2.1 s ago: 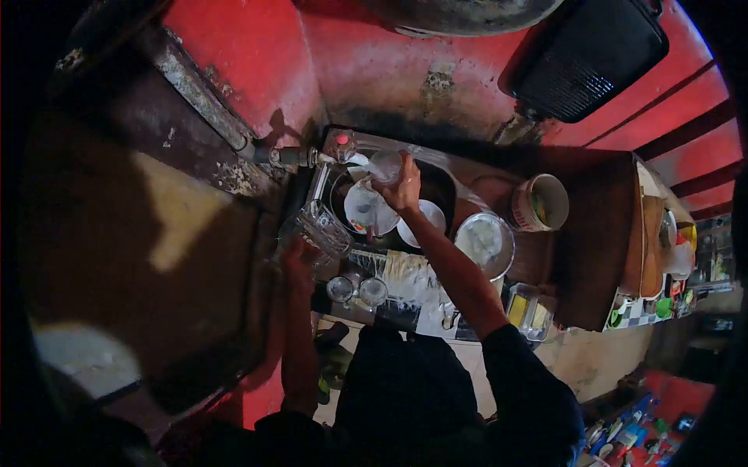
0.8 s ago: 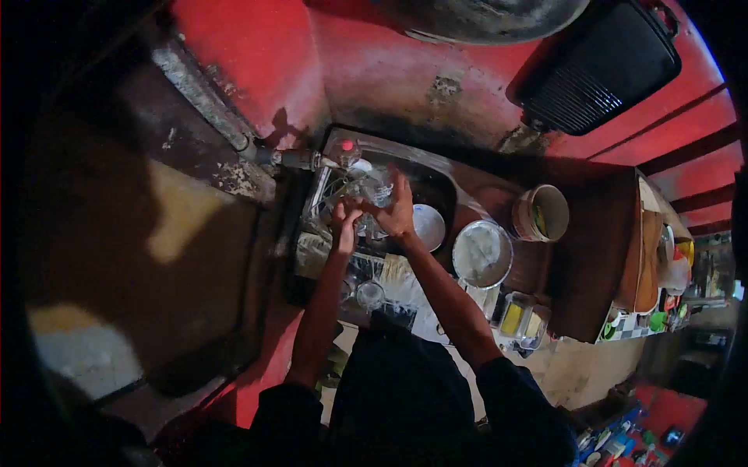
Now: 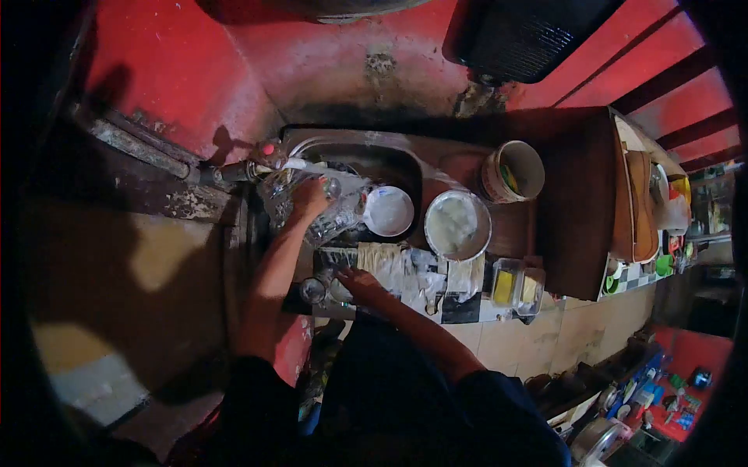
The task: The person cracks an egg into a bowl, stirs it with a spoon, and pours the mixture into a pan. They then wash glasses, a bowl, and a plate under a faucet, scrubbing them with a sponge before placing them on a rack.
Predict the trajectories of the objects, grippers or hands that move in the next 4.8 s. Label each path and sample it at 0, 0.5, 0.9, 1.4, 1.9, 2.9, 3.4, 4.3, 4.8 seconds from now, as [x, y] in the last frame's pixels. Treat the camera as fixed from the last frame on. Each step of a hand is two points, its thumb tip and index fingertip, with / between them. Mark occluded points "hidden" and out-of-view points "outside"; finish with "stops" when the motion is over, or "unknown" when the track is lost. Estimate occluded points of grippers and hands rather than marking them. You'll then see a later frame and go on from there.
bunch of clear glass mugs: [313, 204] [287, 244] [280, 245] [285, 243] [282, 242] [277, 239] [277, 242] [300, 211] [314, 181]
clear glass mug: [342, 287] [344, 204] [327, 169] [320, 184] [316, 166] [309, 167] [303, 168] [300, 181] hidden
left hand: [330, 189]/[320, 184] [263, 231]/[268, 233] [258, 247]/[264, 249] [263, 248]/[268, 246] [268, 247]/[268, 245] [261, 247]/[263, 248] [264, 248]/[268, 248] [289, 201]/[290, 197] [306, 170]/[299, 170]
right hand: [355, 294]/[337, 268] [352, 200]/[356, 179] [332, 178]/[346, 148] [330, 187]/[339, 155] [315, 181]/[328, 145] [309, 161]/[300, 160] [309, 183]/[316, 148] [304, 191]/[327, 155] [391, 216]/[407, 194]

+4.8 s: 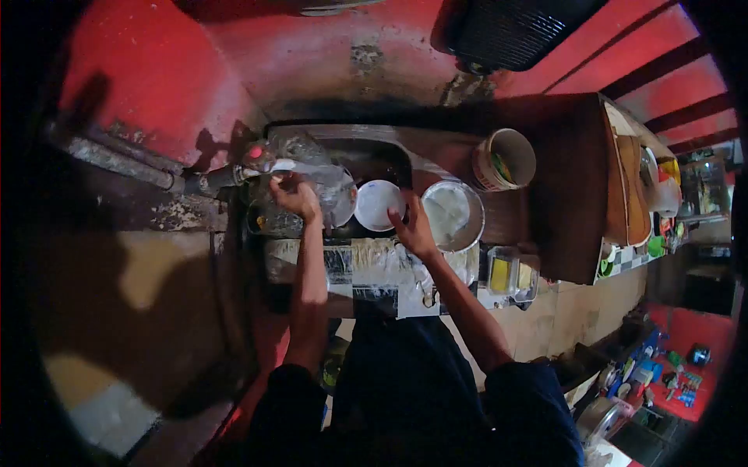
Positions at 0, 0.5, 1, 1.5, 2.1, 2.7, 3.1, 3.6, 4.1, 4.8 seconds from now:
bunch of clear glass mugs: [304, 181] [350, 202] [349, 204] [359, 241] [302, 272] stops
clear glass mug: [319, 290] [335, 288] [350, 286] [426, 245] [317, 183] [321, 186] [310, 178] [323, 190] [311, 183] [335, 214]
left hand: [294, 170]/[288, 171] [342, 197]/[334, 191] [338, 215]/[345, 207] [331, 235]/[342, 225] [307, 274]/[302, 268] [313, 278]/[306, 271] [313, 281]/[306, 271] [310, 277]/[304, 273] stops
right hand: [385, 213]/[400, 188] [307, 279]/[298, 256] [347, 299]/[349, 268] [426, 233]/[425, 226] [327, 194]/[327, 160] [331, 188]/[334, 155] [319, 183]/[323, 149] [328, 166]/[312, 168] [306, 185]/[316, 162] [333, 186]/[324, 192]

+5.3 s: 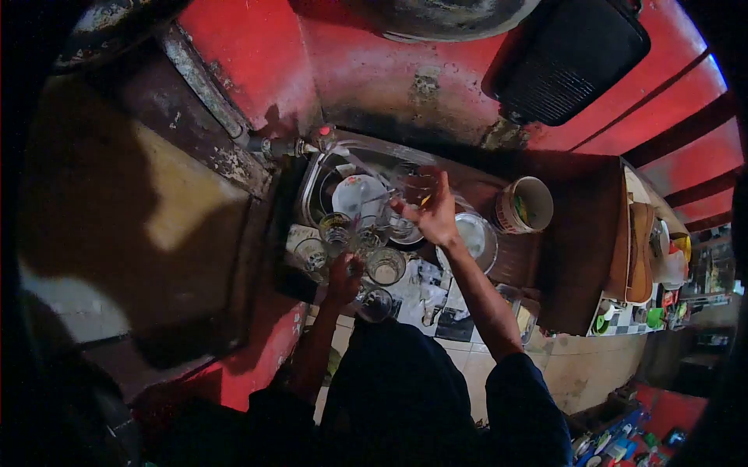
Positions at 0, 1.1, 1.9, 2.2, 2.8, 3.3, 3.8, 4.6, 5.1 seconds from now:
bunch of clear glass mugs: [352, 257] [327, 280] [332, 278] [344, 282] [358, 283] [400, 253] [429, 269] [582, 306] [621, 319]
clear glass mug: [411, 194] [343, 220] [350, 219] [380, 242] [433, 265] [470, 318] [504, 358] [624, 387] [672, 315]
left hand: [360, 259]/[357, 258] [338, 285]/[334, 282] [341, 286]/[337, 281] [353, 294]/[349, 289] [350, 289]/[353, 278] [389, 245]/[405, 241] [420, 266]/[434, 260] [580, 309]/[585, 300] [620, 316]/[623, 309]
right hand: [395, 200]/[419, 172] [385, 171]/[335, 152] [326, 151]/[332, 126] [388, 296]/[374, 213] [447, 256]/[424, 254] [488, 315]/[468, 303] [523, 356]/[508, 343] [623, 392]/[622, 380] [672, 322]/[669, 314]

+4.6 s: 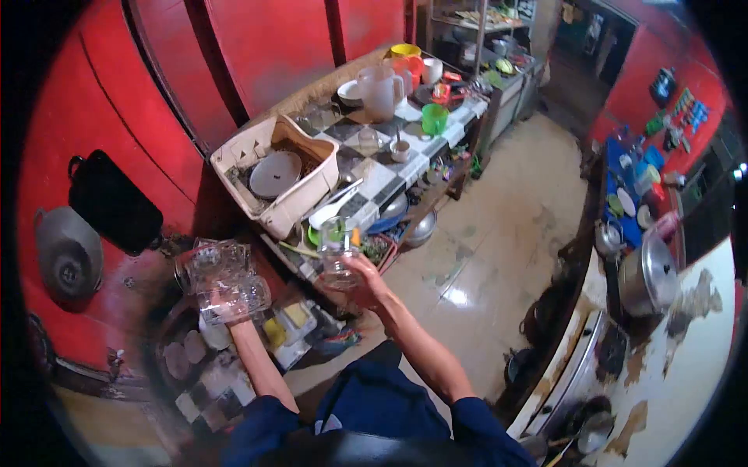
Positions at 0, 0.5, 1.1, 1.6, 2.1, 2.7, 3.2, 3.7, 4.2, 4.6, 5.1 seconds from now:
bunch of clear glass mugs: [224, 280] [313, 211] [364, 173] [358, 133] [357, 115] [350, 130] [350, 124] [368, 121] [363, 135] [360, 129] [361, 114]
clear glass mug: [339, 251] [366, 115] [307, 120] stops
clear glass mug: hidden hidden hidden hidden [367, 107] [328, 120] [314, 130] stops
clear glass mug: hidden hidden hidden hidden hidden hidden hidden [350, 87] [328, 131] stops
left hand: [218, 287]/[225, 274] [290, 220]/[296, 209] [330, 176]/[327, 169] [341, 140]/[340, 134] [351, 115]/[341, 117] [342, 133]/[333, 135] [340, 125]/[330, 127] [353, 115]/[340, 119] [349, 135]/[334, 133] [338, 131]/[334, 126] [340, 113]/[335, 110]
right hand: [346, 256]/[335, 250] [374, 113]/[369, 116] [311, 125]/[302, 115] [358, 90]/[337, 89] [370, 99]/[360, 89] [332, 110]/[326, 99] [337, 102]/[326, 101] [357, 88]/[353, 79] [336, 135]/[322, 123] [364, 141]/[353, 133] [360, 106]/[349, 114]

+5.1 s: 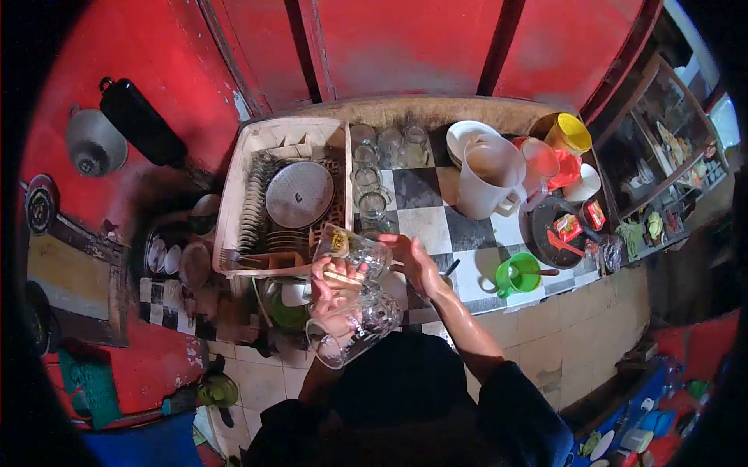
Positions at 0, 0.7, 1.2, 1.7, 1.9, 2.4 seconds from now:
bunch of clear glass mugs: [352, 298] [364, 309] [357, 297] [386, 276] [370, 285] [360, 288]
small glass cup: [387, 246] [369, 242] stops
clear glass mug: [365, 255] [411, 178] [394, 165] stops
clear glass mug with yellow print: hidden hidden hidden [428, 195] [414, 193] [389, 182]
left hand: [314, 283]/[327, 254] [328, 286]/[357, 281] [317, 274]/[342, 287] [353, 238]/[381, 217] [342, 260]/[369, 246] [331, 273]/[352, 271]
right hand: [401, 240]/[386, 230] [416, 181]/[414, 157] [394, 176]/[392, 151] [438, 209]/[449, 191] [421, 206]/[423, 181] [393, 192]/[388, 168]

